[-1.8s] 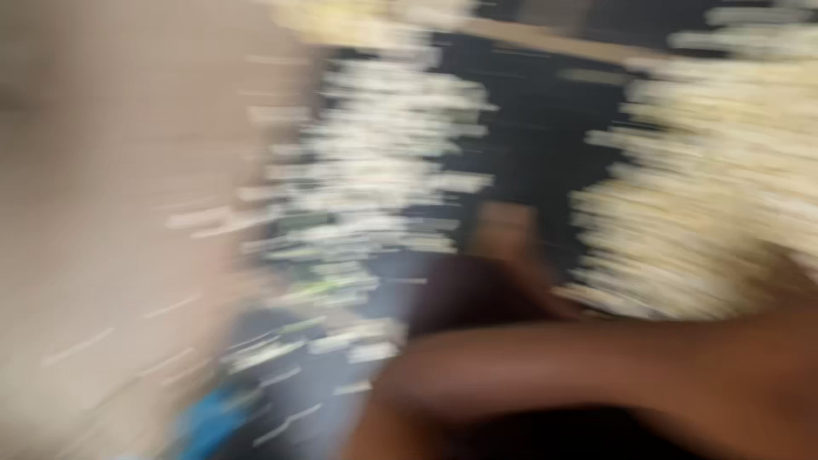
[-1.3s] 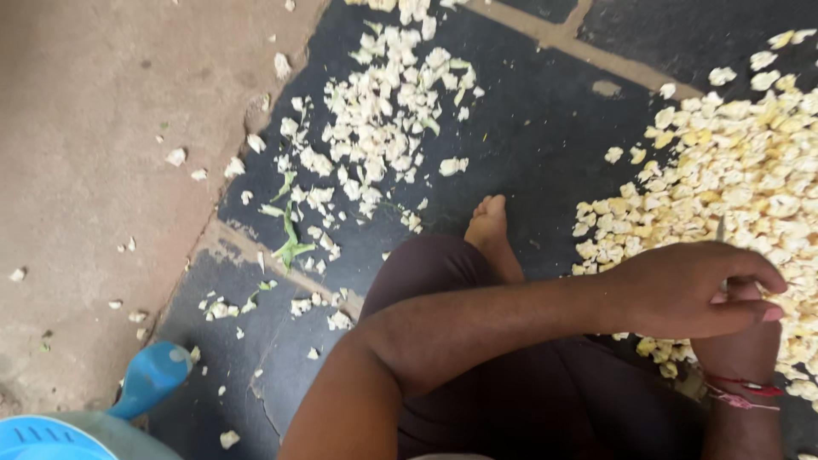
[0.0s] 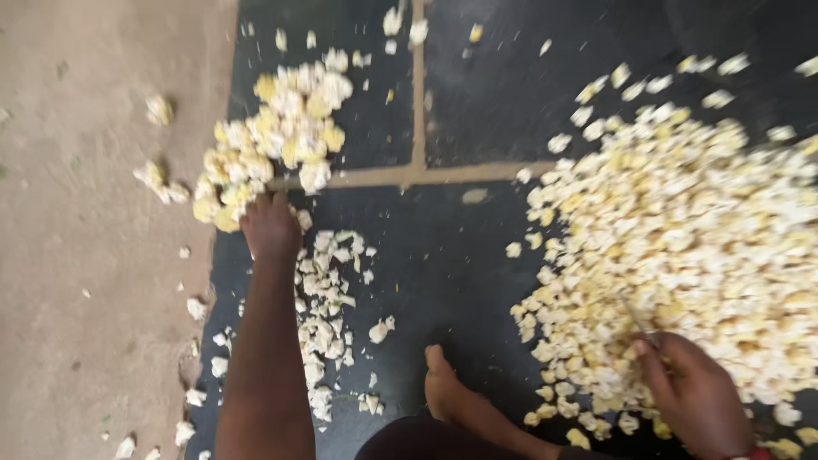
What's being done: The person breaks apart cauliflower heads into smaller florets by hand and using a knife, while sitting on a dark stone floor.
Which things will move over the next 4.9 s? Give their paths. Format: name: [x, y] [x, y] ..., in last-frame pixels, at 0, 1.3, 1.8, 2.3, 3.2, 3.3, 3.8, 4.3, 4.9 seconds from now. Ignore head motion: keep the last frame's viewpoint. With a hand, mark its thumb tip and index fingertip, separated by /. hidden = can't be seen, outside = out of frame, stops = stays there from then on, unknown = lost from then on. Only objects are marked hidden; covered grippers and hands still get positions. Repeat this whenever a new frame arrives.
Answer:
yellow-handled knife: [644, 332] [639, 430] [634, 436] [626, 437] [687, 443] [678, 436] [639, 432] [625, 436] [613, 428]
white cauliflower floret: [298, 220] outside outside outside [636, 455] [645, 452] outside outside outside
left hand: [295, 208]/[285, 192] [595, 357]/[619, 364] [612, 373]/[615, 367] [601, 365]/[607, 365] [583, 350]/[601, 351] [586, 350]/[603, 341] [589, 357]/[618, 358] [610, 372]/[629, 379] [599, 364]/[624, 377]
right hand: [637, 345]/[643, 343] [650, 459]/outside outside outside outside outside [641, 458]/outside [622, 458]/[634, 416] [611, 451]/[614, 446]

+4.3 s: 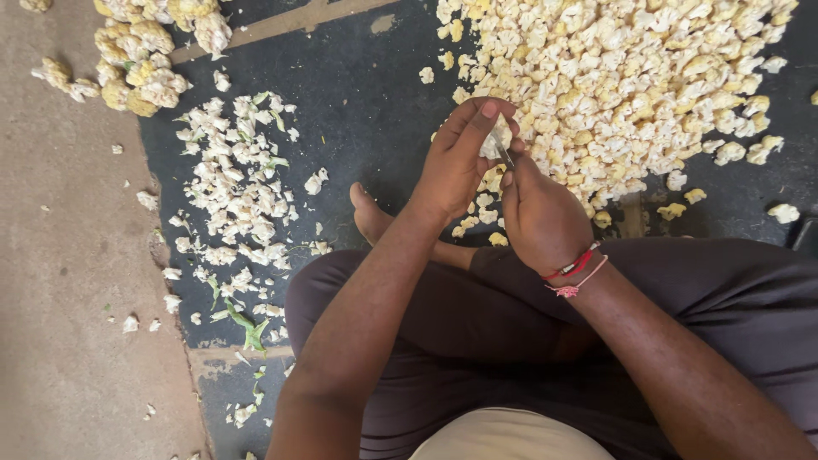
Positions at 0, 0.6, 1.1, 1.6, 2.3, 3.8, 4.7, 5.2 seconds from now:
yellow-handled knife: [507, 158] [501, 161] [550, 124] [568, 118] [598, 122] [584, 118] [529, 134] [534, 130]
white cauliflower floret: [496, 137] [493, 138] [495, 132] [531, 145] [502, 156] [527, 136] [501, 121] [502, 118]
left hand: [486, 107]/[507, 112] [480, 107]/[507, 117] [502, 112]/[503, 107] [527, 142]/[539, 124] [505, 124]/[531, 129] [535, 132]/[537, 122] [515, 124]/[512, 110] [517, 120]/[520, 109]
right hand: [505, 176]/[514, 142] [501, 178]/[507, 179] [536, 153]/[545, 157] [532, 149]/[542, 124] [578, 127]/[587, 107] [549, 144]/[564, 118] [537, 153]/[543, 154] [538, 150]/[531, 163]

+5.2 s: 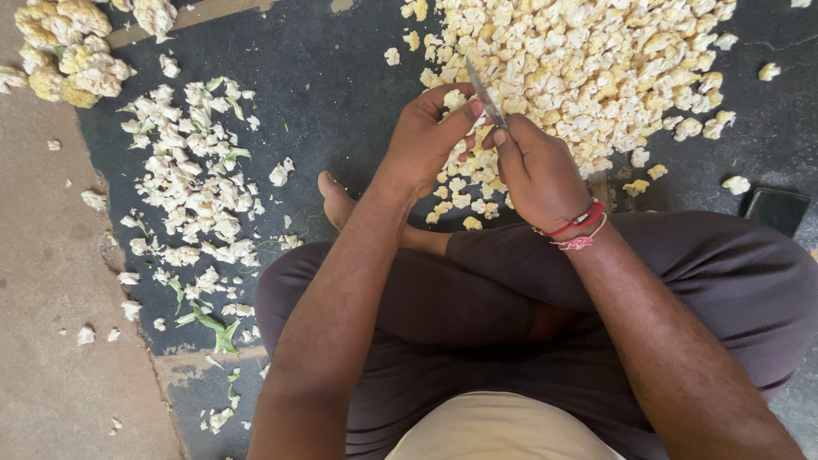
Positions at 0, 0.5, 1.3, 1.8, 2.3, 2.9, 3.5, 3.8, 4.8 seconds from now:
yellow-handled knife: [495, 115] [509, 105] [515, 112] [496, 113] [539, 66] [509, 86] [486, 104] [495, 100] [525, 87]
white cauliflower floret: [463, 105] [469, 102] [494, 125] [482, 123] [457, 86] [479, 81] [474, 88] [476, 99] [467, 97]
left hand: [477, 106]/[480, 95] [484, 104]/[490, 91] [495, 141]/[494, 114] [483, 131]/[484, 97] [468, 102]/[472, 65] [475, 87]/[482, 64] [473, 93]/[478, 69] [475, 101]/[473, 92] [469, 96]/[478, 79]
right hand: [499, 135]/[494, 149] [513, 128]/[514, 130] [503, 134]/[503, 101] [488, 140]/[495, 109] [516, 92]/[525, 73] [510, 106]/[511, 106] [491, 129]/[498, 127] [488, 134]/[498, 130] [522, 109]/[514, 119]

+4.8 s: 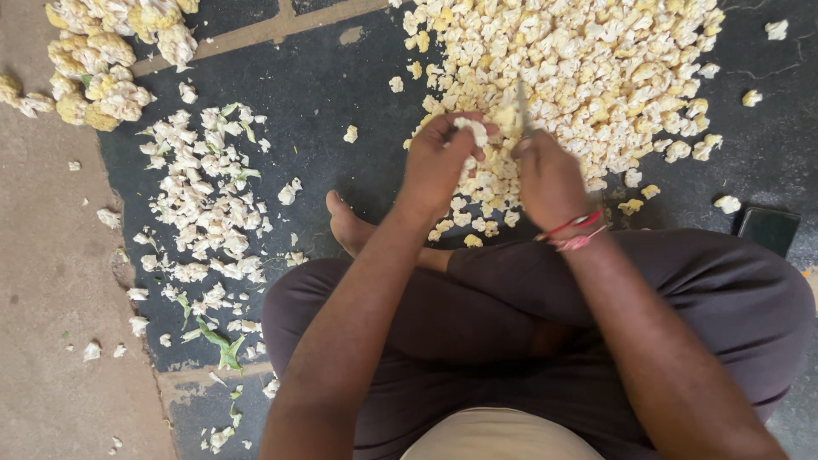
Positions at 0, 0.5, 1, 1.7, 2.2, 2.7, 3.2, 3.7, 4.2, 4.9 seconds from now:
yellow-handled knife: [525, 121] [504, 136] [494, 140] [531, 116] [502, 140] [492, 135] [539, 117] [518, 127] [521, 119] [514, 131]
white cauliflower floret: [472, 130] [482, 126] [484, 127] [476, 128] [486, 124] [489, 131] [449, 155] [497, 144] [484, 130] [490, 131]
left hand: [473, 129]/[481, 114] [478, 130]/[488, 111] [484, 133]/[490, 111] [476, 129]/[488, 108] [483, 136]/[482, 109] [493, 145]/[489, 118] [442, 115]/[460, 111] [479, 134]/[500, 114] [475, 133]/[493, 107] [477, 134]/[497, 107]
right hand: [523, 142]/[515, 151] [506, 152]/[513, 156] [499, 164]/[507, 160] [527, 135]/[516, 148] [504, 157]/[513, 160] [497, 164]/[506, 162] [528, 141]/[521, 142] [512, 154]/[504, 131] [526, 135]/[510, 151] [518, 142]/[505, 163]

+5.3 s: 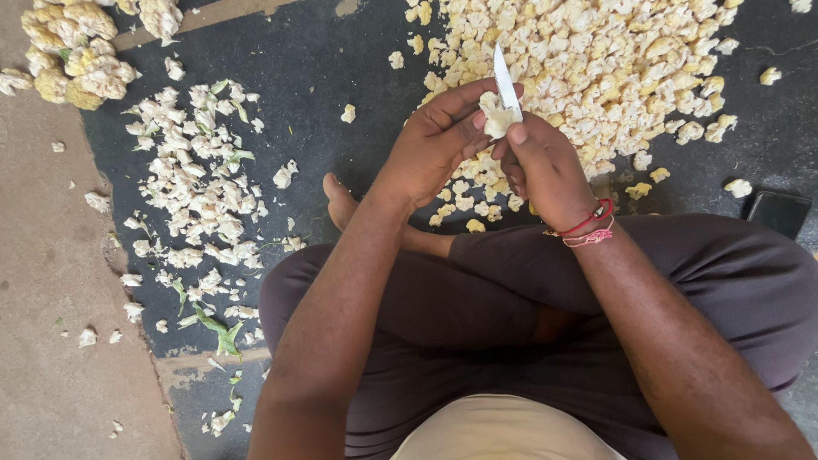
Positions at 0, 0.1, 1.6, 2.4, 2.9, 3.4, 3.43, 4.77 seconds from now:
yellow-handled knife: [513, 110] [509, 106] [707, 90] [616, 90] [663, 60] [601, 67] [594, 69] [633, 56]
tiny cream cauliflower floret: [348, 114] [348, 114] [348, 114] [348, 114] [371, 55] hidden hidden hidden
left hand: [481, 117]/[498, 86] [488, 119]/[503, 85] [488, 118]/[498, 93] [512, 141]/[507, 127] [378, 68]/[359, 60] [436, 143]/[435, 134] [439, 150]/[440, 143] [469, 200]/[455, 199]
right hand: [519, 123]/[502, 155] [521, 116]/[502, 159] [788, 79]/[702, 108] [627, 114]/[608, 118] [652, 51]/[631, 72] [570, 78]/[580, 85] [564, 79]/[575, 86] [596, 72]/[607, 70]

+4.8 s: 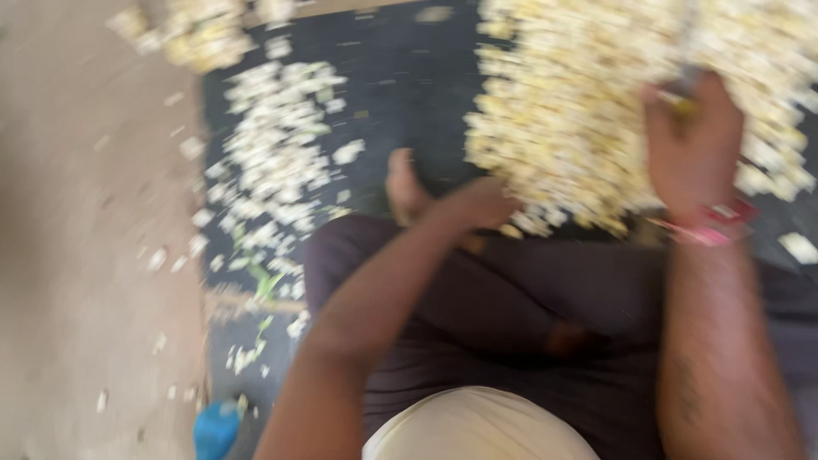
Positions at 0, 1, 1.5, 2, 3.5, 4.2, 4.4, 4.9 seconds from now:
yellow-handled knife: [686, 83] [595, 94] [569, 94] [558, 96] [510, 119] [549, 122] [572, 110] [587, 106]
large white cauliflower floret: [275, 9] [275, 9] [277, 4] outside [478, 94] [497, 107] [530, 131] [536, 129]
round yellowish cauliflower floret: hidden hidden hidden outside [288, 2] stops
small white cauliflower stem piece: [348, 151] [282, 80] hidden hidden hidden hidden hidden hidden
left hand: [513, 208]/[500, 206] [300, 90]/[290, 97] outside outside [477, 60]/[490, 65] [486, 71]/[500, 74] [522, 95]/[539, 94] [543, 117]/[553, 92]
right hand: [648, 94]/[660, 94] [567, 105]/[586, 111] [547, 108]/[559, 107] [537, 104]/[550, 104] [517, 138]/[518, 117] [531, 143]/[537, 131] [539, 127]/[556, 102] [554, 117]/[562, 96]

